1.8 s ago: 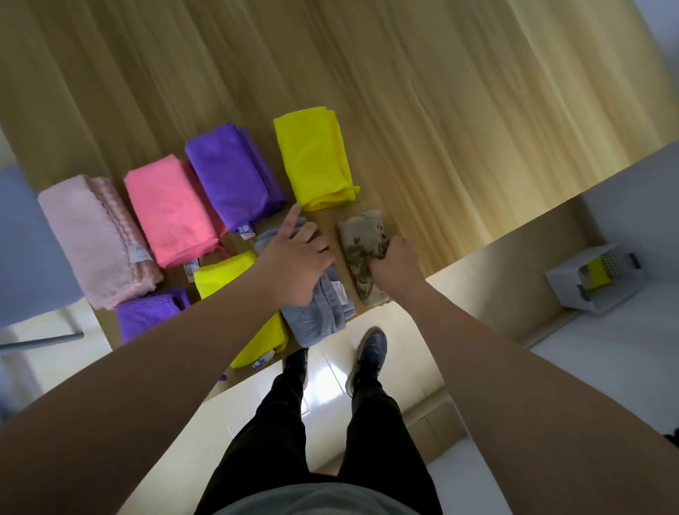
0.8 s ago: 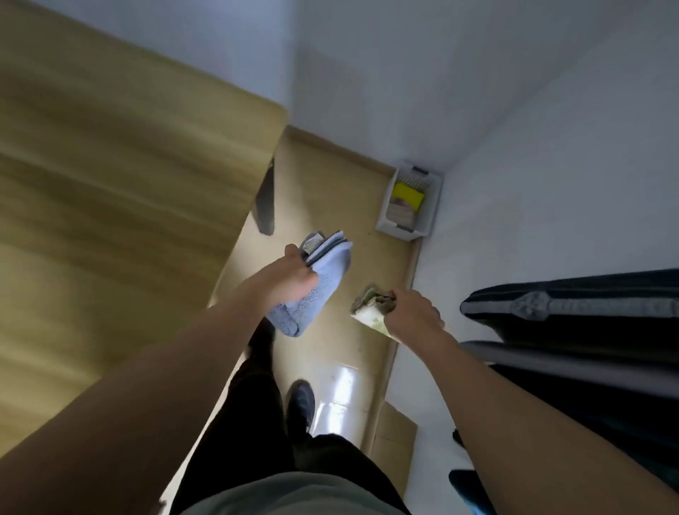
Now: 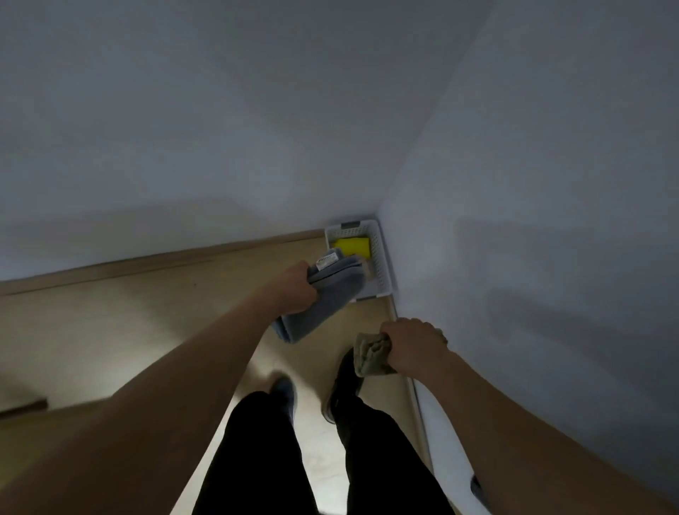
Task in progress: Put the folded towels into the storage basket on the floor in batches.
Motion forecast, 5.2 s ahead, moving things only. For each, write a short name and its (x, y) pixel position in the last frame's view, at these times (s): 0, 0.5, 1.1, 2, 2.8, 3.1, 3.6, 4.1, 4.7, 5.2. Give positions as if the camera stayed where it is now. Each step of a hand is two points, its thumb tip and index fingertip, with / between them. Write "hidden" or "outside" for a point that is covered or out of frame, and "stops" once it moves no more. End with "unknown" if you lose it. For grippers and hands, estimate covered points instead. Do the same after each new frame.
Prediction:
gray towel: (323, 297) (361, 260) (359, 287) stops
green patterned towel: (375, 355) (369, 312) (377, 315) (361, 278) (343, 269) (342, 269) (353, 268) stops
left hand: (315, 293)/(310, 281) (360, 257)/(358, 252) (358, 281)/(357, 277) (345, 243)/(350, 241) (335, 246)/(341, 240) (329, 247)/(330, 245) (338, 230)/(338, 218) (309, 285)/(297, 257) outside outside
right hand: (391, 344)/(385, 338) (370, 300)/(369, 303) (379, 305)/(380, 303) (362, 268)/(361, 265) (346, 265)/(349, 269) (345, 266)/(344, 257) (364, 247)/(368, 230) (380, 304)/(375, 272) outside outside

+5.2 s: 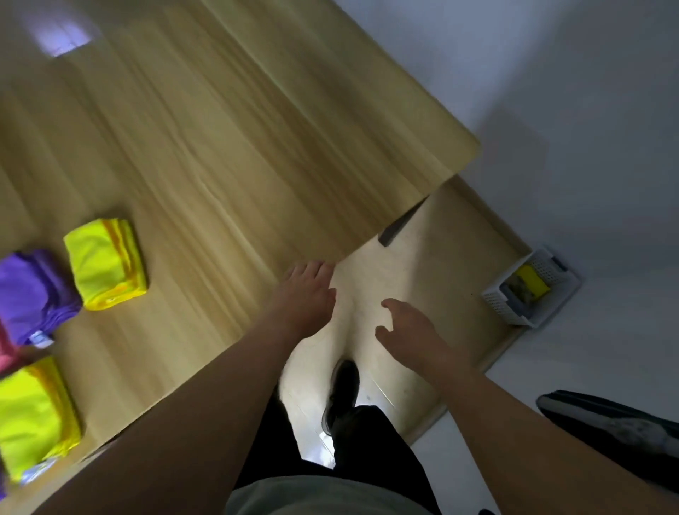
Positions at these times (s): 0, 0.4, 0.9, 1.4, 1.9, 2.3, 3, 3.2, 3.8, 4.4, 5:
purple towel: hidden outside outside outside (118, 387) (310, 325) (549, 225) (581, 213) (554, 255) (553, 278) (537, 279)
yellow towel: (34, 419) (34, 419) (34, 419) (23, 428) (186, 375) (386, 369) (582, 290) (615, 275) (530, 287) (512, 297) (511, 297)
left hand: (333, 287)/(331, 261) (185, 315)/(193, 293) outside outside (128, 352)/(115, 345) (336, 302)/(326, 290) (570, 213)/(558, 206) (595, 200)/(588, 189) (552, 246)/(553, 244) (554, 269)/(559, 267) (537, 265)/(550, 262)
right hand: (378, 326)/(383, 300) (243, 320)/(256, 294) (45, 374)/(79, 352) (22, 409)/(27, 407) (185, 355)/(187, 346) (398, 357)/(398, 353) (600, 266)/(587, 284) (630, 265)/(622, 268) (535, 279)/(534, 281) (517, 287)/(515, 291) (517, 288)/(514, 291)

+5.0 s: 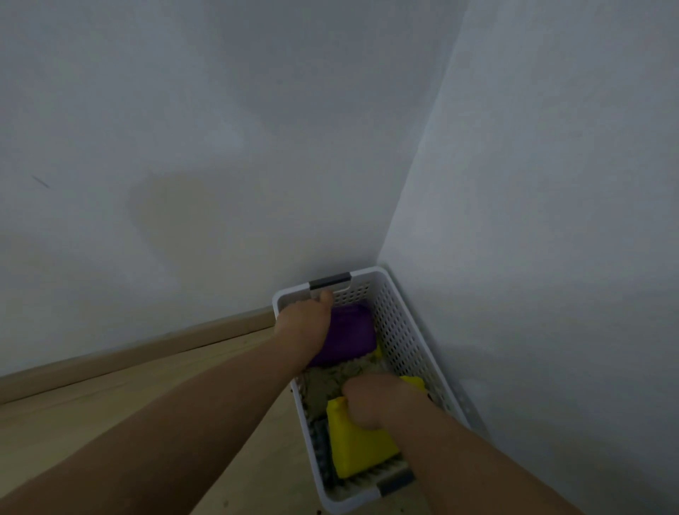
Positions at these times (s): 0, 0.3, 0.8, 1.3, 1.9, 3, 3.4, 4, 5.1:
purple towel: (345, 334) (335, 335) (327, 334) (295, 340) hidden hidden hidden hidden hidden
yellow towel: (368, 427) (364, 417) (353, 389) (339, 343) (322, 333) stops
left hand: (316, 321)/(321, 292) (297, 358)/(308, 335) (289, 343)/(287, 342) (266, 313)/(282, 300) (248, 329)/(275, 297) unknown
right hand: (351, 401)/(356, 406) (347, 389)/(351, 389) (336, 365)/(339, 371) (322, 325)/(321, 319) (303, 325)/(294, 307) unknown

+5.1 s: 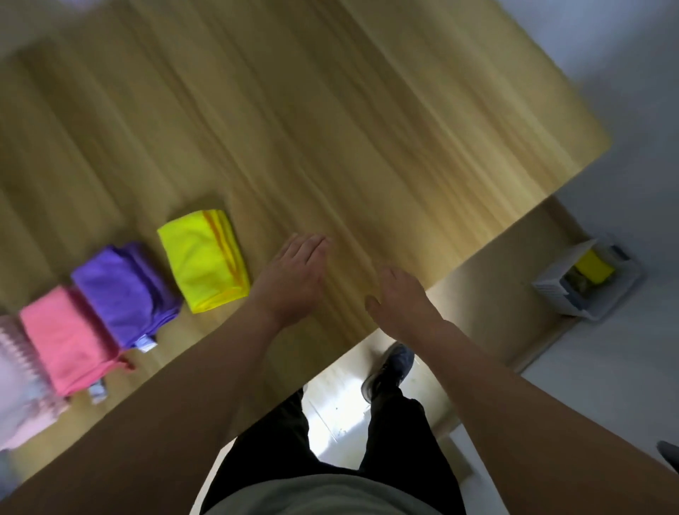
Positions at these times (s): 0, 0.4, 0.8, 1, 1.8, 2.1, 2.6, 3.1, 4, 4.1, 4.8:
purple towel: (125, 294) (125, 294) (125, 294) (135, 293) (219, 279) (331, 272) (611, 307) outside (611, 263) (605, 269) (589, 281)
yellow towel: (204, 260) (204, 260) (204, 260) (201, 262) (288, 264) (399, 281) (643, 354) outside (589, 285) (577, 287) (559, 290)
left hand: (318, 272)/(321, 247) (185, 303)/(184, 272) (111, 292)/(99, 252) (127, 287)/(105, 251) (203, 245)/(206, 237) (326, 234)/(328, 225) (618, 286)/(622, 271) outside (617, 254)/(624, 249) (611, 263)/(616, 260) (588, 272)/(597, 272)
right hand: (371, 297)/(376, 269) (242, 292)/(259, 258) (173, 253)/(220, 237) (185, 258)/(225, 242) (292, 247)/(301, 240) (417, 269)/(417, 264) outside/(677, 348) outside (608, 283)/(599, 285) (594, 284)/(590, 282) (574, 288)/(569, 287)

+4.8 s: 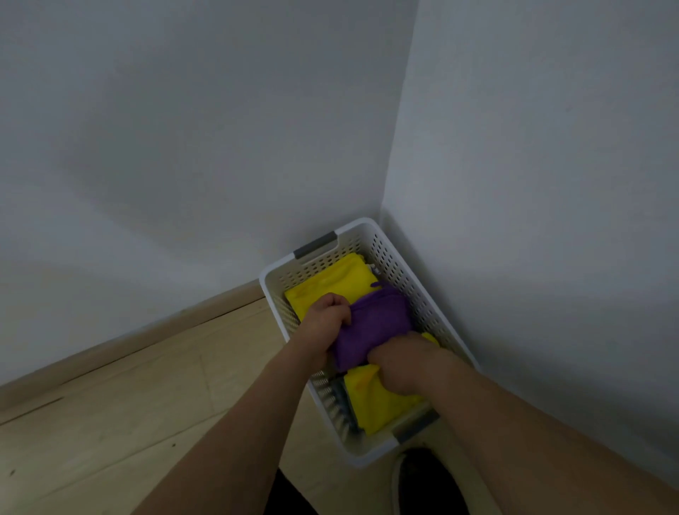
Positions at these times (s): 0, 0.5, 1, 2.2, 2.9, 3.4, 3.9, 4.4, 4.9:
purple towel: (371, 324) (366, 327) (364, 329) (356, 332) stops
left hand: (347, 325)/(350, 312) (344, 319)/(340, 317) (331, 321)/(332, 318) unknown

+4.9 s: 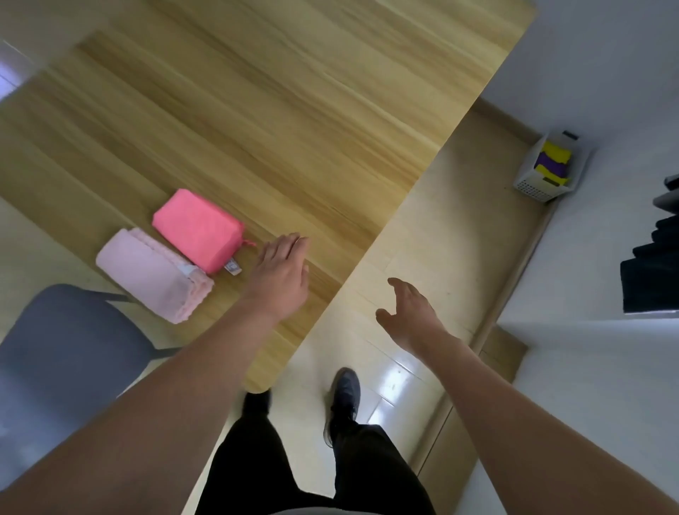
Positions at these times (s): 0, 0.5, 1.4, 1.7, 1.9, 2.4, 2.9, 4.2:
pale pink towel: (154, 274) (154, 274) (183, 274) (294, 306) (405, 362) (587, 468) (596, 306) (652, 19)
coral pink towel: (198, 230) (198, 230) (274, 291) (373, 396) (474, 503) outside (670, 426) outside
left hand: (305, 262)/(305, 235) (164, 247)/(186, 240) (205, 258)/(202, 256) (325, 287)/(319, 286) (441, 342)/(442, 337) (637, 451)/(632, 434) (627, 278)/(615, 274) outside/(661, 3)
right hand: (380, 308)/(390, 277) (252, 228)/(269, 207) (300, 296)/(307, 288) (407, 403)/(402, 394) outside/(503, 513) outside outside/(675, 422) outside

